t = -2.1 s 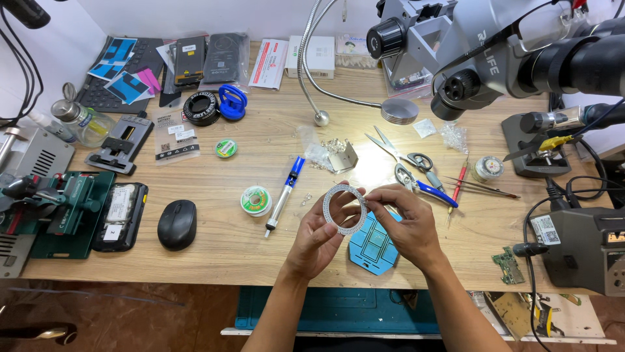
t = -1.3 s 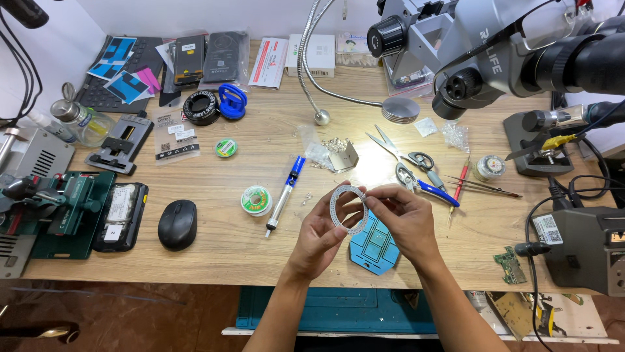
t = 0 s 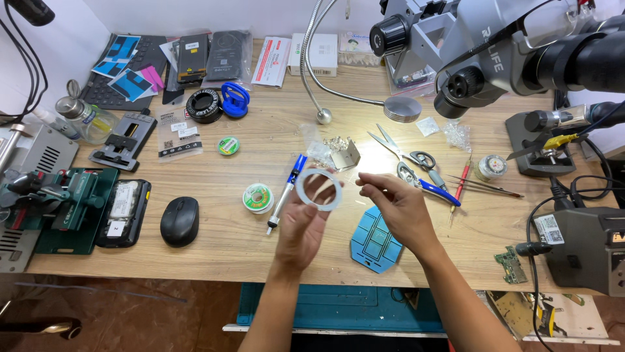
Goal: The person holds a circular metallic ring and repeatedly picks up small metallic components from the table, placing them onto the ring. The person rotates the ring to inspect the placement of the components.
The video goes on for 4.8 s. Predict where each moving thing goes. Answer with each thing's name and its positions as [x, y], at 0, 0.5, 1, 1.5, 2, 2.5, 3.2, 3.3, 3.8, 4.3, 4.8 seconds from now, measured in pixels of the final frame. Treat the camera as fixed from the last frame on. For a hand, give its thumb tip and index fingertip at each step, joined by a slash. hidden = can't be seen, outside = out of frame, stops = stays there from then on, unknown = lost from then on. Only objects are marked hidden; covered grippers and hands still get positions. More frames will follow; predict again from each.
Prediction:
silver perforated ring: [319, 190] [286, 185] [322, 190] [324, 193] [334, 200] [338, 206] stops
small wire-legged component: hidden hidden hidden [350, 181] [364, 192] [364, 189] [358, 195] stops
left hand: [317, 205]/[316, 167] [275, 201]/[279, 164] [314, 207]/[317, 168] [318, 210]/[320, 171] [328, 221]/[330, 173] [332, 228]/[340, 177] [333, 228]/[336, 179] [334, 228]/[336, 179] [337, 233]/[336, 180] [341, 233]/[337, 180] [344, 233]/[337, 182]
right hand: [363, 186]/[358, 175] [313, 196]/[312, 197] [343, 185]/[343, 189] [355, 179]/[355, 176] [367, 191]/[366, 183] [367, 189]/[365, 182] [364, 196]/[363, 192] [363, 197]/[362, 193] [363, 200]/[362, 195] stops

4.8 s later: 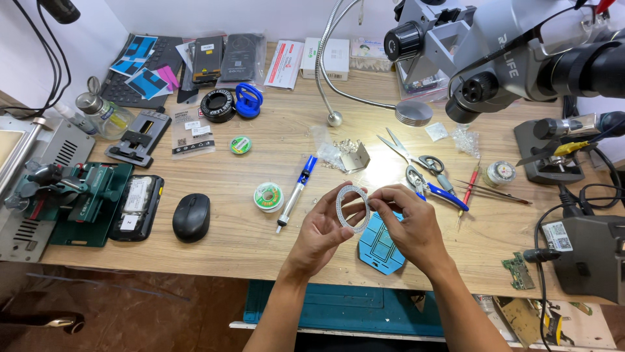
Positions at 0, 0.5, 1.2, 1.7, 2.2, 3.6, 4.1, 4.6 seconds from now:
silver perforated ring: [353, 208] [357, 210] [359, 209] [365, 207] [365, 207] [364, 192] [324, 173] [315, 171]
small wire-legged component: [368, 199] [369, 200] [371, 199] [374, 194] [373, 194] [371, 183] hidden hidden
left hand: [354, 233]/[348, 184] [364, 239]/[352, 185] [366, 238]/[355, 184] [372, 235]/[356, 182] [374, 235]/[360, 183] [374, 214]/[356, 168] [330, 186]/[316, 154] [311, 186]/[307, 154]
right hand: [373, 201]/[371, 200] [373, 202]/[372, 200] [373, 200]/[374, 199] [373, 196]/[375, 194] [373, 196]/[374, 195] [372, 185]/[373, 182] [368, 184]/[363, 178] [317, 206]/[316, 206]

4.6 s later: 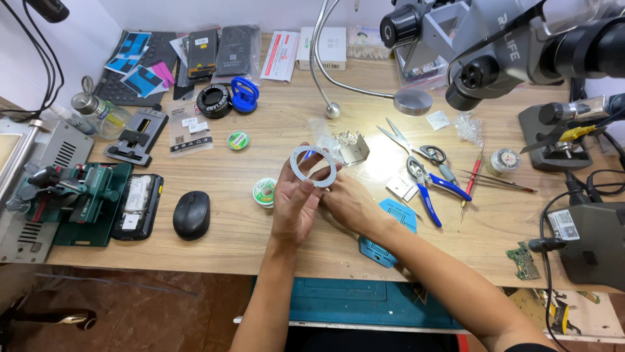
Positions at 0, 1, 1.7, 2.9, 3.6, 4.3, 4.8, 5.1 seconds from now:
silver perforated ring: [313, 166] [341, 183] [345, 184] [348, 185] [350, 187] stops
left hand: [310, 182]/[305, 148] [339, 206]/[334, 157] [345, 208]/[339, 159] [348, 209]/[340, 160] [352, 212]/[342, 162] [361, 212]/[342, 165] stops
right hand: [318, 201]/[317, 201] [373, 178]/[372, 167] [371, 182]/[370, 172] stops

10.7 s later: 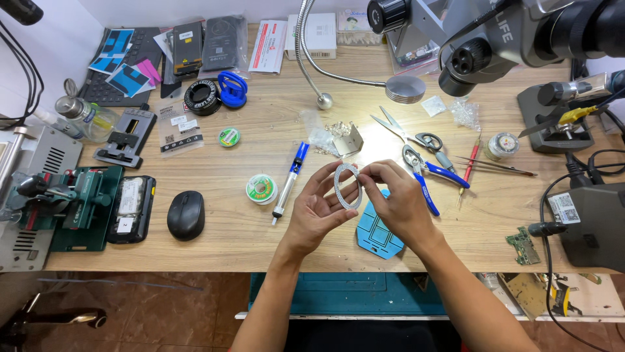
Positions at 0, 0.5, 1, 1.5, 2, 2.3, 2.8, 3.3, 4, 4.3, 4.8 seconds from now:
silver perforated ring: [348, 187] [349, 187] [346, 183] [355, 180] [358, 181] [358, 182] [312, 170] [295, 163] [344, 177] [354, 179] [359, 179]
left hand: [356, 215]/[337, 163] [357, 215]/[341, 163] [355, 209]/[333, 160] [375, 199]/[336, 166] [379, 197]/[339, 169] [377, 196]/[342, 171] [322, 184]/[293, 154] [306, 177]/[283, 141] [330, 182]/[330, 152] [340, 187]/[341, 153] [345, 189]/[351, 153]
right hand: [362, 177]/[361, 175] [364, 174]/[363, 174] [370, 172]/[361, 164] [373, 171]/[365, 163] [373, 166]/[362, 164] [371, 163]/[358, 163] [357, 173]/[352, 166] [338, 179]/[342, 174] [380, 159]/[377, 149] [389, 161]/[386, 151] [389, 161]/[389, 152]

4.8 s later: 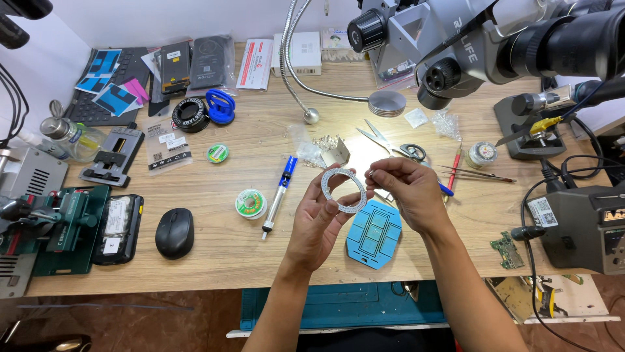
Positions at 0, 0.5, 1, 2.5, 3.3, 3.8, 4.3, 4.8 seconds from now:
silver perforated ring: [344, 191] [344, 194] [348, 201] [352, 204] [352, 207] [353, 206] [348, 206] [343, 187]
small wire-legged component: [369, 174] [370, 174] [369, 179] [370, 186] [368, 187] [365, 188] [359, 191] hidden
left hand: [330, 202]/[336, 166] [331, 208]/[338, 166] [339, 221]/[341, 170] [345, 231]/[345, 172] [346, 233]/[344, 174] [351, 232]/[345, 176] [345, 227]/[341, 176] [338, 168]/[338, 164]
right hand: [373, 172]/[372, 163] [373, 174]/[373, 167] [376, 177]/[373, 172] [375, 186]/[372, 186] [373, 187]/[372, 189] [368, 188]/[366, 190] [363, 190]/[364, 190] [357, 172]/[357, 168]

